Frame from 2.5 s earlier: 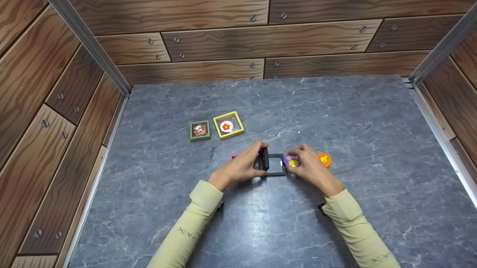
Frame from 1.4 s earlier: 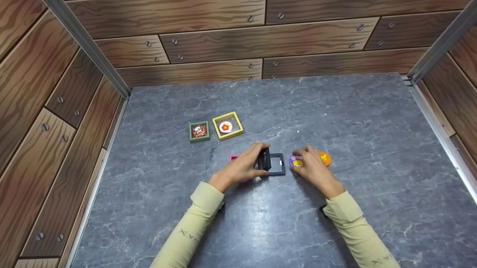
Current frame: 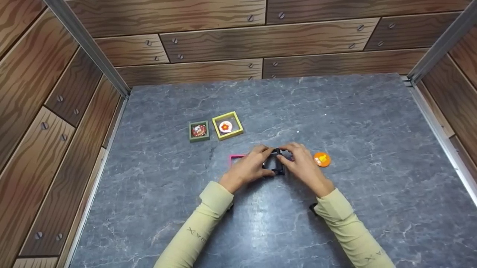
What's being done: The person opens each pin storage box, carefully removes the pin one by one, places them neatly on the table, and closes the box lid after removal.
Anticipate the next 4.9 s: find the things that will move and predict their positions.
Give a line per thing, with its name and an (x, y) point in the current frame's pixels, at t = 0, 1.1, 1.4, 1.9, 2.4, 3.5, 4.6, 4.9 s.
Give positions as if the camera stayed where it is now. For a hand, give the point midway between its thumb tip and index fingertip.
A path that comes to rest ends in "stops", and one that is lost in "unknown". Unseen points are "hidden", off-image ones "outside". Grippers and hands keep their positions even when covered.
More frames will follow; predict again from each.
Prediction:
yellow square pin box: (227, 126) (227, 126) (227, 126) (227, 126) (227, 126) (231, 124) (238, 130) (237, 133)
white pin with red flower: (225, 127) (225, 127) (225, 127) (225, 127) (225, 127) (230, 126) (235, 132) (233, 136)
left hand: (281, 163) (283, 167) (283, 165) (268, 152) (250, 139) (242, 127) (247, 134) (247, 137)
right hand: (284, 155) (288, 160) (288, 160) (287, 157) (281, 154) (265, 144) (257, 140) (256, 141)

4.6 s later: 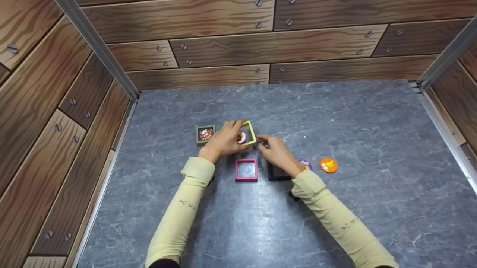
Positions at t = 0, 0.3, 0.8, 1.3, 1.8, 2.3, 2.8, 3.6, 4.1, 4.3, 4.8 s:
yellow square pin box: (244, 135) (244, 137) (246, 144) (246, 148) (250, 158) (252, 169) (255, 173) (258, 177) (259, 181) (259, 183) (257, 187)
white pin with red flower: (241, 137) (240, 140) (241, 147) (240, 152) (244, 162) (247, 173) (252, 177) (254, 182) (256, 185) (255, 187) (253, 190)
left hand: (253, 138) (253, 141) (254, 148) (254, 153) (258, 162) (260, 170) (264, 174) (265, 180) (265, 186) (266, 188) (265, 193)
right hand: (263, 144) (263, 146) (262, 148) (262, 152) (265, 161) (265, 163) (266, 165) (271, 170) (272, 176) (271, 177) (269, 181)

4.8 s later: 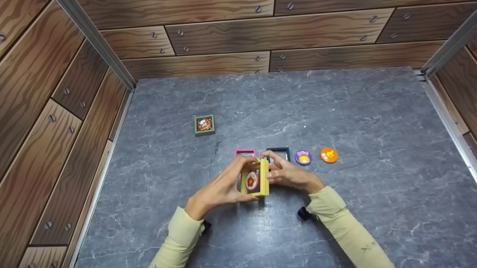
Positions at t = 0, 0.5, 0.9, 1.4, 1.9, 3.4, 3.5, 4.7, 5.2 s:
yellow square pin box: (256, 178) (255, 181) (251, 183) (245, 187) (243, 189) (241, 191) (241, 191) (236, 191) (241, 191)
white pin with red flower: (252, 181) (251, 183) (246, 185) (241, 189) (239, 192) (240, 192) (240, 192) (240, 193) (254, 190)
left hand: (264, 183) (262, 186) (258, 188) (251, 191) (250, 192) (238, 189) stops
right hand: (269, 171) (270, 174) (266, 177) (263, 181) (261, 190) (262, 193) (262, 193) (247, 199) (257, 193)

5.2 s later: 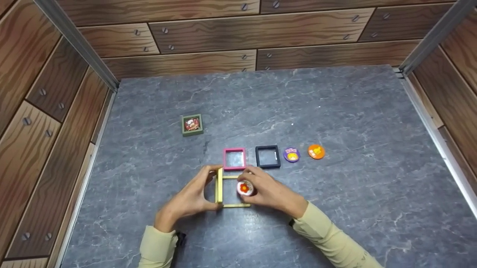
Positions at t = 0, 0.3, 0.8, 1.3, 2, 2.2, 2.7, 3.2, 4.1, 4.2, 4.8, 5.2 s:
white pin with red flower: (244, 188) (266, 187) (289, 185) (296, 184) stops
left hand: (229, 189) (229, 190) (231, 189) (230, 189) (231, 189) (234, 188) (241, 189) (244, 190) (247, 193) stops
right hand: (247, 192) (268, 190) (291, 187) (297, 187) (297, 185) (298, 181) (265, 181) (249, 183) (253, 186) stops

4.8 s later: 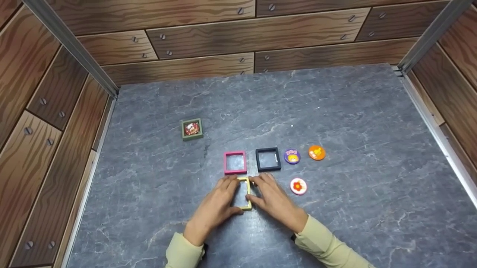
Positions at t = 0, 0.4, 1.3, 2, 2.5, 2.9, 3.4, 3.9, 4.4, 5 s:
yellow square pin box: (241, 194) (239, 192) (232, 207) stops
green square pin box: (192, 130) (192, 130) (192, 130) (194, 130) (195, 129) (196, 129) (197, 131) (205, 145) (218, 152) (225, 162)
red and white patterned pin: (192, 129) (192, 129) (192, 129) (194, 129) (196, 129) (197, 129) (200, 136) (204, 144) (218, 153) (223, 163)
left hand: (248, 196) (248, 197) (223, 172) (203, 136) (204, 133) (205, 130) (206, 132) (214, 142) (227, 152) (235, 162)
right hand: (255, 189) (256, 190) (255, 189) (255, 186) (256, 182) (253, 176) (245, 168) (239, 161) (235, 158) (240, 164)

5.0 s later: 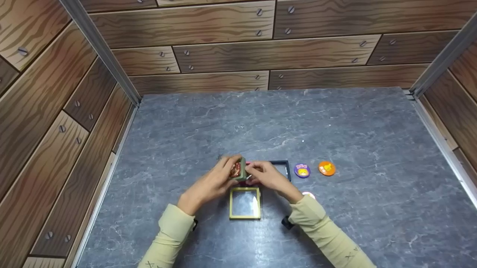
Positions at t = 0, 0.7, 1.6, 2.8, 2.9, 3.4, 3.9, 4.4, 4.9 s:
green square pin box: (238, 170) (246, 180) (261, 187) (266, 194) (268, 195) (273, 199) (274, 201) (278, 202) (279, 202)
red and white patterned pin: (236, 170) (244, 181) (257, 189) (262, 195) (264, 196) (271, 200) (278, 202) stops
left hand: (246, 171) (255, 182) (268, 190) (273, 197) (274, 198) (280, 200) stops
right hand: (251, 174) (259, 177) (272, 184) (278, 195) (278, 197) (287, 202) (292, 205) (295, 205) (296, 205)

